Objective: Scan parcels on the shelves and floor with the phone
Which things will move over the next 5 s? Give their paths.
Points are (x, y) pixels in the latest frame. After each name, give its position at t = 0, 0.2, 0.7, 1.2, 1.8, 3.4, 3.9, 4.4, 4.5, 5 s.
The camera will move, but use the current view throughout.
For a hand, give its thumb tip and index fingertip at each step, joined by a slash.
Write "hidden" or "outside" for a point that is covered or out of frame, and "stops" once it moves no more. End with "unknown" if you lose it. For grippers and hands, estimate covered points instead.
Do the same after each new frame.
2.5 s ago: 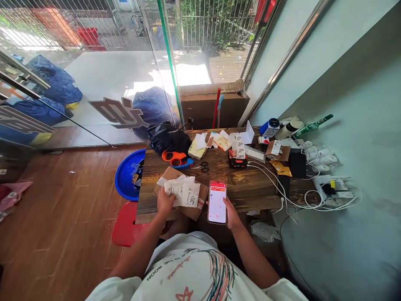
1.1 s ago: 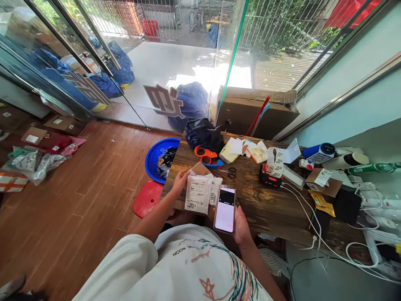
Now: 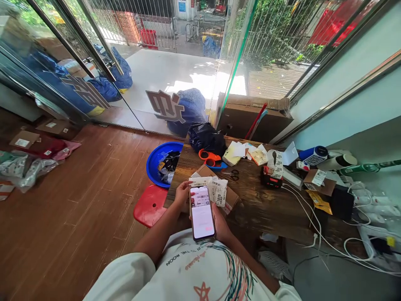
smartphone: (202, 212) (203, 212) (213, 209) (233, 216) (223, 212) (208, 215) (226, 216) (236, 215) (235, 215) (222, 203)
small white paper mailer: (199, 184) (200, 184) (193, 165) (204, 165) stops
small white plastic mailer with red logo: (217, 190) (217, 190) (217, 190) (217, 190) (206, 191) hidden (201, 182) (193, 160) stops
left hand: (192, 188)/(192, 183) (193, 187)/(193, 183) (181, 163)/(180, 163) (192, 177)/(190, 177) (194, 186)/(198, 180) unknown
right hand: (212, 202)/(199, 202) (213, 202)/(199, 203) (225, 202)/(211, 200) (248, 210)/(233, 204) (235, 204)/(221, 201) (219, 205)/(206, 202) (240, 207)/(224, 203) (252, 210)/(236, 205) (250, 209)/(235, 204) (232, 195)/(218, 194)

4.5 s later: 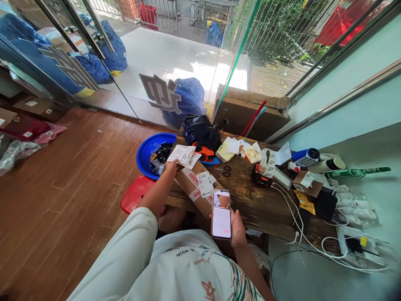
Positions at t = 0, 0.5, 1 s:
smartphone: (221, 214) (208, 201) (208, 202)
left hand: (177, 157)/(177, 157) (154, 193)/(153, 192) (143, 204)/(143, 204)
right hand: (237, 209)/(222, 203) (219, 194)/(205, 192) (218, 194)/(205, 192)

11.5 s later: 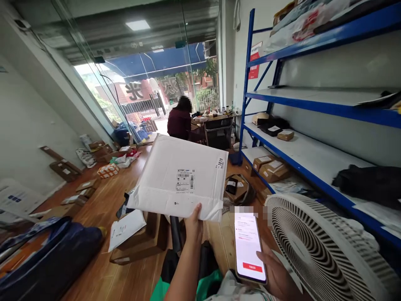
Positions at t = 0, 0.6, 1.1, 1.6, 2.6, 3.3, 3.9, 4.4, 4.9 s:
smartphone: (249, 245) (244, 179) (210, 138) (199, 133) (209, 126) (217, 122) (207, 121) (195, 119) (191, 121)
large flat white parcel: (182, 178) (202, 148) (189, 131) (184, 129) (191, 123) (197, 130) (189, 125) (181, 121) (179, 125)
left hand: (201, 199)/(191, 193) (212, 164)/(205, 161) (195, 141)/(193, 140) (187, 136)/(186, 137) (196, 130)/(194, 130) (201, 134)/(198, 134) (192, 129)/(189, 130) (183, 125)/(182, 126) (179, 127)/(177, 128)
right hand: (262, 252)/(248, 232) (247, 183)/(244, 175) (208, 140)/(213, 137) (197, 133)/(202, 132) (209, 126)/(212, 126) (217, 124)/(218, 122) (206, 122)/(207, 121) (194, 119)/(197, 119) (192, 120)/(192, 121)

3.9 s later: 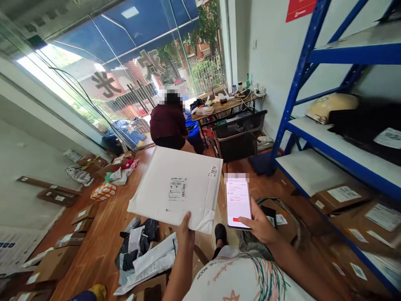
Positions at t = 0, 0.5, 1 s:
smartphone: (238, 201) (194, 164) (185, 159)
large flat white parcel: (178, 188) (161, 160) (163, 160)
left hand: (188, 212)/(182, 205) (167, 175)/(164, 173) (162, 171)/(159, 170)
right hand: (238, 216)/(237, 192) (191, 170)/(198, 159) (185, 157)/(188, 156)

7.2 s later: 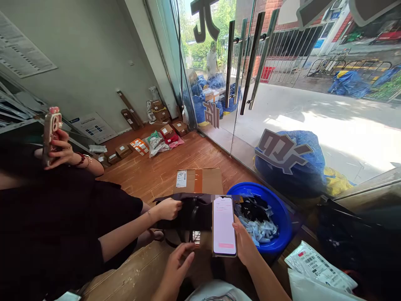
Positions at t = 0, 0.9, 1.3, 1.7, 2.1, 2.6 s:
smartphone: (224, 226) (167, 283) (154, 270) (146, 258) (143, 256) (137, 260)
right hand: (232, 222)/(224, 210) (165, 295)/(176, 259) outside/(162, 251) (126, 289)/(153, 241) (120, 285)/(151, 238) (112, 295)/(144, 245)

